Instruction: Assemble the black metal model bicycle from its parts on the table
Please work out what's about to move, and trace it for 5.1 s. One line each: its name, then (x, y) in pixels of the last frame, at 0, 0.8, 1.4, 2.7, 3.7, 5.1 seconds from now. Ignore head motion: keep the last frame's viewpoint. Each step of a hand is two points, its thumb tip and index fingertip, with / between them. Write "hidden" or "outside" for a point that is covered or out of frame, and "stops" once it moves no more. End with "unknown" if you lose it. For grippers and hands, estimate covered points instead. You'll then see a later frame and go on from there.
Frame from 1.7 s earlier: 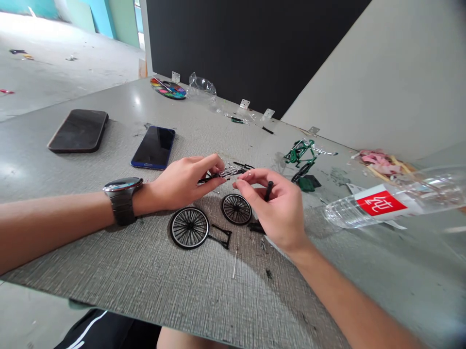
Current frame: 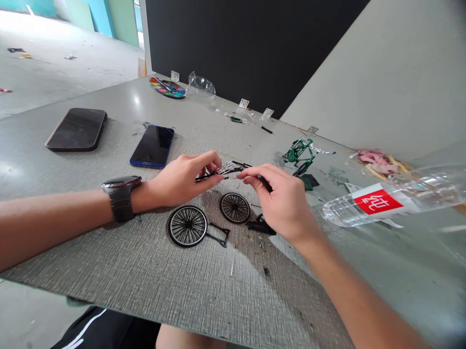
black model bicycle frame: (220, 173) (220, 178) (220, 178) (218, 169) (219, 175) (218, 185)
small black screwdriver: (265, 184) (261, 187) (262, 189) (257, 195) (254, 188) (259, 188)
left hand: (220, 177)/(218, 171) (223, 183)/(222, 178) (224, 185)/(223, 178) (222, 175)/(218, 171) (219, 182)/(219, 179) (217, 190)/(220, 188)
right hand: (248, 175)/(239, 177) (251, 180)/(238, 179) (255, 183)/(238, 182) (232, 186)/(234, 178) (246, 184)/(240, 184) (247, 183)/(247, 185)

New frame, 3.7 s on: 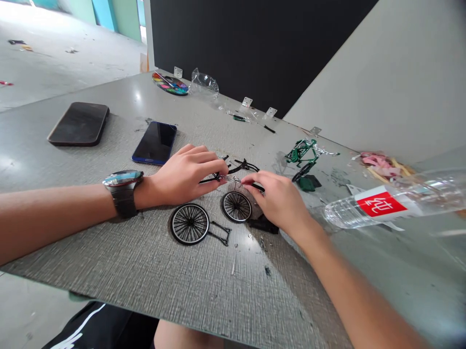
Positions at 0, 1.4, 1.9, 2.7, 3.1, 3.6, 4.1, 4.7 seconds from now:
black model bicycle frame: (222, 174) (221, 184) (222, 189) (222, 191) stops
small black screwdriver: (257, 187) (262, 187) (259, 188) (258, 186) (258, 189) (251, 189) (247, 188) (246, 188)
left hand: (222, 180)/(222, 177) (220, 189)/(222, 187) (220, 195)/(221, 191) (219, 197)/(220, 194) stops

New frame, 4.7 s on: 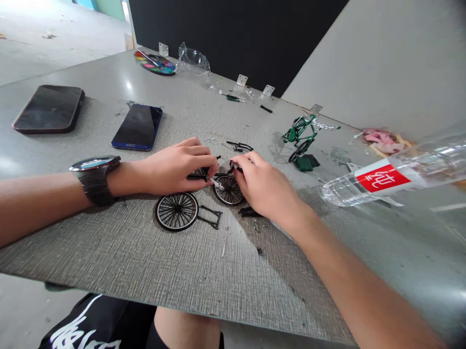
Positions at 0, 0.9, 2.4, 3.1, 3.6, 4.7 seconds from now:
black model bicycle frame: (211, 175) (210, 175) (210, 175) (210, 158) (212, 158) (212, 164)
black spoked model wheel: (229, 189) (229, 189) (229, 189) (214, 209) (222, 195) (225, 188)
small black screwdriver: (239, 170) (243, 170) (252, 164) hidden hidden (245, 171)
left hand: (210, 181)/(210, 178) (209, 182)/(209, 179) (211, 181)/(210, 178) (208, 164)/(209, 161) (210, 165)/(209, 162) (210, 173)/(211, 172)
right hand: (240, 170)/(231, 164) (238, 169)/(229, 164) (235, 158)/(243, 165) (210, 184)/(210, 171) (221, 175)/(218, 168) (234, 169)/(236, 172)

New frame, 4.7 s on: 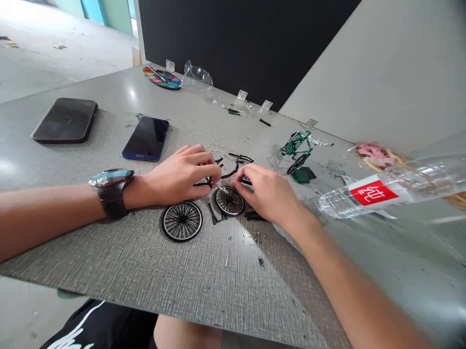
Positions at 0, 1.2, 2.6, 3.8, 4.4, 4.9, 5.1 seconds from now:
black model bicycle frame: (216, 175) (208, 169) (209, 168) (216, 164) stops
thin silver metal rod: (228, 255) (227, 252) (205, 226) (224, 178) (228, 180) hidden hidden
small black screwdriver: (246, 182) (243, 219) (221, 219) (259, 184) (263, 183) (267, 182) (264, 179)
left hand: (213, 184)/(215, 183) (207, 175)/(209, 173) (211, 175)/(210, 173) (213, 175)/(213, 175) (214, 177)/(214, 176) stops
right hand: (235, 180)/(238, 183) (229, 244)/(230, 240) (216, 221)/(212, 226) (238, 180)/(231, 183) (250, 174)/(235, 178) (242, 178)/(234, 178) (234, 177)/(233, 172)

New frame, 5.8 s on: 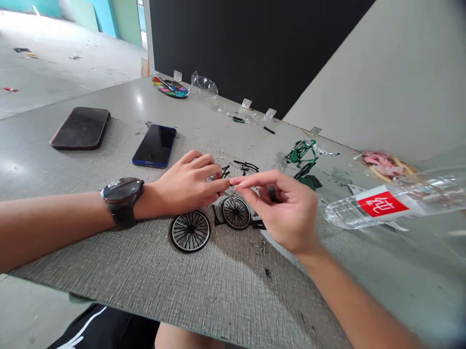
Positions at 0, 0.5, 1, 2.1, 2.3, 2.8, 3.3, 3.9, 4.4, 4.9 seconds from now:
black spoked model wheel: (191, 231) (191, 231) (191, 231) (191, 231) (191, 231) (191, 231) (190, 227) (197, 229) stops
black spoked model wheel: (236, 212) (236, 212) (236, 212) (235, 220) (232, 221) (225, 222) (227, 209) (227, 209) (227, 209) hidden
small black screwdriver: (272, 194) (279, 201) (265, 192) (250, 216) (257, 211) hidden hidden hidden hidden hidden
left hand: (220, 189)/(223, 186) (219, 186)/(221, 182) (219, 184)/(219, 181) (220, 181)/(218, 178) (220, 181)/(217, 177) (220, 181)/(217, 177) (218, 182)/(217, 179) (217, 187)/(218, 186) stops
right hand: (242, 189)/(239, 188) (248, 190)/(243, 183) (241, 202)/(241, 191) (231, 225)/(226, 222) (230, 221)/(224, 203) (213, 227)/(215, 208) (195, 245)/(192, 219) (205, 237)/(197, 227) stops

